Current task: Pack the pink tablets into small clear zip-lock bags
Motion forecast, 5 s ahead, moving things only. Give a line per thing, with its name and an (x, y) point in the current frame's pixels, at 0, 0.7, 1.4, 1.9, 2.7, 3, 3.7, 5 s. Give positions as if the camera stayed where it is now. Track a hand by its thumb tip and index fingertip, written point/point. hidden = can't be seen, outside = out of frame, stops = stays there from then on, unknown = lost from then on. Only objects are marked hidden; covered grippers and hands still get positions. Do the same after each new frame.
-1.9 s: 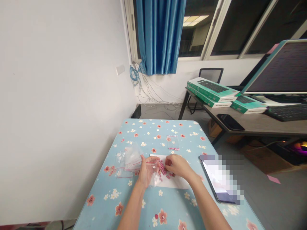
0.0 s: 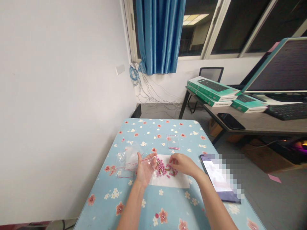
small clear zip-lock bag: (151, 167) (151, 167) (153, 171) (157, 160) (151, 155) stops
left hand: (139, 151)/(156, 155) (139, 151)/(155, 153) (147, 154)/(161, 158) (164, 164)/(161, 148) (155, 155)/(147, 143) (154, 155)/(146, 144) (154, 155)/(148, 145) (152, 154)/(144, 145)
right hand: (173, 165)/(171, 165) (178, 172)/(177, 172) (154, 162)/(154, 164) (161, 155)/(161, 157) (168, 148)/(166, 147) (167, 162)/(166, 162) (164, 165)/(164, 165) (165, 157)/(164, 156)

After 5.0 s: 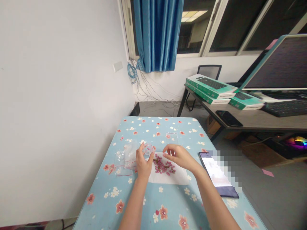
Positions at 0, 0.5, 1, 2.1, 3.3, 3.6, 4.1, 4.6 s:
small clear zip-lock bag: (149, 152) (148, 152) (148, 152) (154, 155) (162, 152) (162, 154) (162, 157) (163, 160)
left hand: (151, 152)/(143, 143) (151, 152)/(142, 143) (151, 152)/(143, 143) (156, 155)/(151, 145) (157, 144)/(158, 148) (161, 149)/(159, 148) (161, 151)/(162, 150) (162, 153)/(164, 152)
right hand: (164, 155)/(163, 154) (169, 167)/(168, 167) (171, 168)/(168, 169) (159, 150)/(159, 150) (167, 144)/(167, 148) (165, 147)/(165, 150) (164, 149)/(163, 152) (164, 151)/(163, 154)

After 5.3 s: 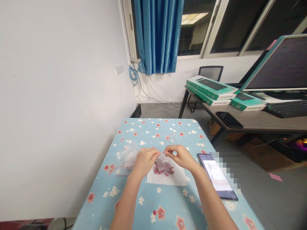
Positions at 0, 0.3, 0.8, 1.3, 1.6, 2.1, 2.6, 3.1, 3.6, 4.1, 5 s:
small clear zip-lock bag: (162, 162) (162, 160) (162, 156) (171, 141) (170, 140) stops
small clear zip-lock bag: hidden hidden hidden hidden hidden hidden hidden hidden (131, 158) (146, 149) (150, 149)
left hand: (158, 153)/(160, 155) (157, 155)/(160, 160) (156, 152)/(158, 154) (149, 155)/(151, 156) (149, 154)/(151, 157) (149, 154)/(152, 158) (149, 154)/(152, 159) (136, 154)/(138, 154) (126, 157)/(126, 155) (146, 152)/(144, 146) (153, 157)/(153, 152)
right hand: (165, 152)/(164, 156) (167, 152)/(167, 158) (163, 158)/(165, 161) (174, 142)/(173, 142) (174, 141)/(176, 137) (165, 142)/(164, 135) (165, 142)/(164, 135) (159, 145)/(157, 143) (135, 155)/(134, 155) (152, 151)/(150, 149) (154, 151)/(156, 142)

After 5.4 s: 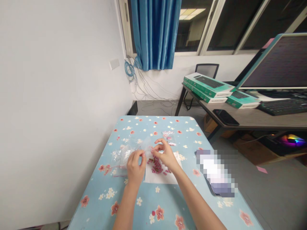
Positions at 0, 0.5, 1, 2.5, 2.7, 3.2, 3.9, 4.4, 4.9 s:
small clear zip-lock bag: (146, 148) (151, 156) stops
left hand: (143, 154)/(145, 153) (155, 160)/(152, 156) (155, 160)/(145, 144) (158, 163)/(151, 151) (157, 162)/(150, 151) (157, 162)/(147, 149) (156, 161)/(150, 149) stops
right hand: (152, 151)/(156, 144) (156, 151)/(153, 148) (160, 151)/(157, 152) (153, 156)/(153, 157) (161, 150)/(159, 151) (166, 162)/(166, 161) (159, 154)/(160, 155) (155, 157)/(154, 156) (171, 159)/(170, 159)

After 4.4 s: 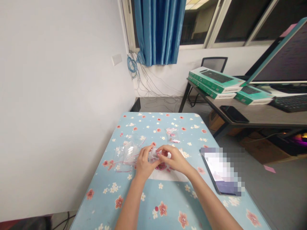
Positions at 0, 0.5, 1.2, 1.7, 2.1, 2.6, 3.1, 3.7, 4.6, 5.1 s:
right hand: (159, 154)/(157, 153) (175, 156)/(174, 156) (176, 166)/(175, 165) (169, 149)/(169, 150) (159, 155)/(159, 157) (173, 148)/(171, 148) (174, 157)/(173, 157) (172, 160)/(172, 161) (160, 155)/(160, 158) (162, 153)/(161, 154)

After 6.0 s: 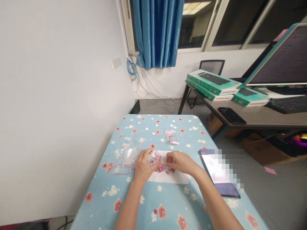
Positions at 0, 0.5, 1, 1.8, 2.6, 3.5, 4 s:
left hand: (159, 160)/(153, 150) (159, 161)/(153, 150) (159, 161)/(153, 149) (161, 162)/(154, 150) (161, 161)/(155, 150) (158, 159)/(157, 148) (153, 154)/(154, 156)
right hand: (169, 164)/(169, 164) (172, 165)/(171, 164) (173, 165)/(174, 166) (164, 156)/(164, 158) (161, 155)/(159, 153) (159, 150)/(162, 154) (160, 153)/(160, 156)

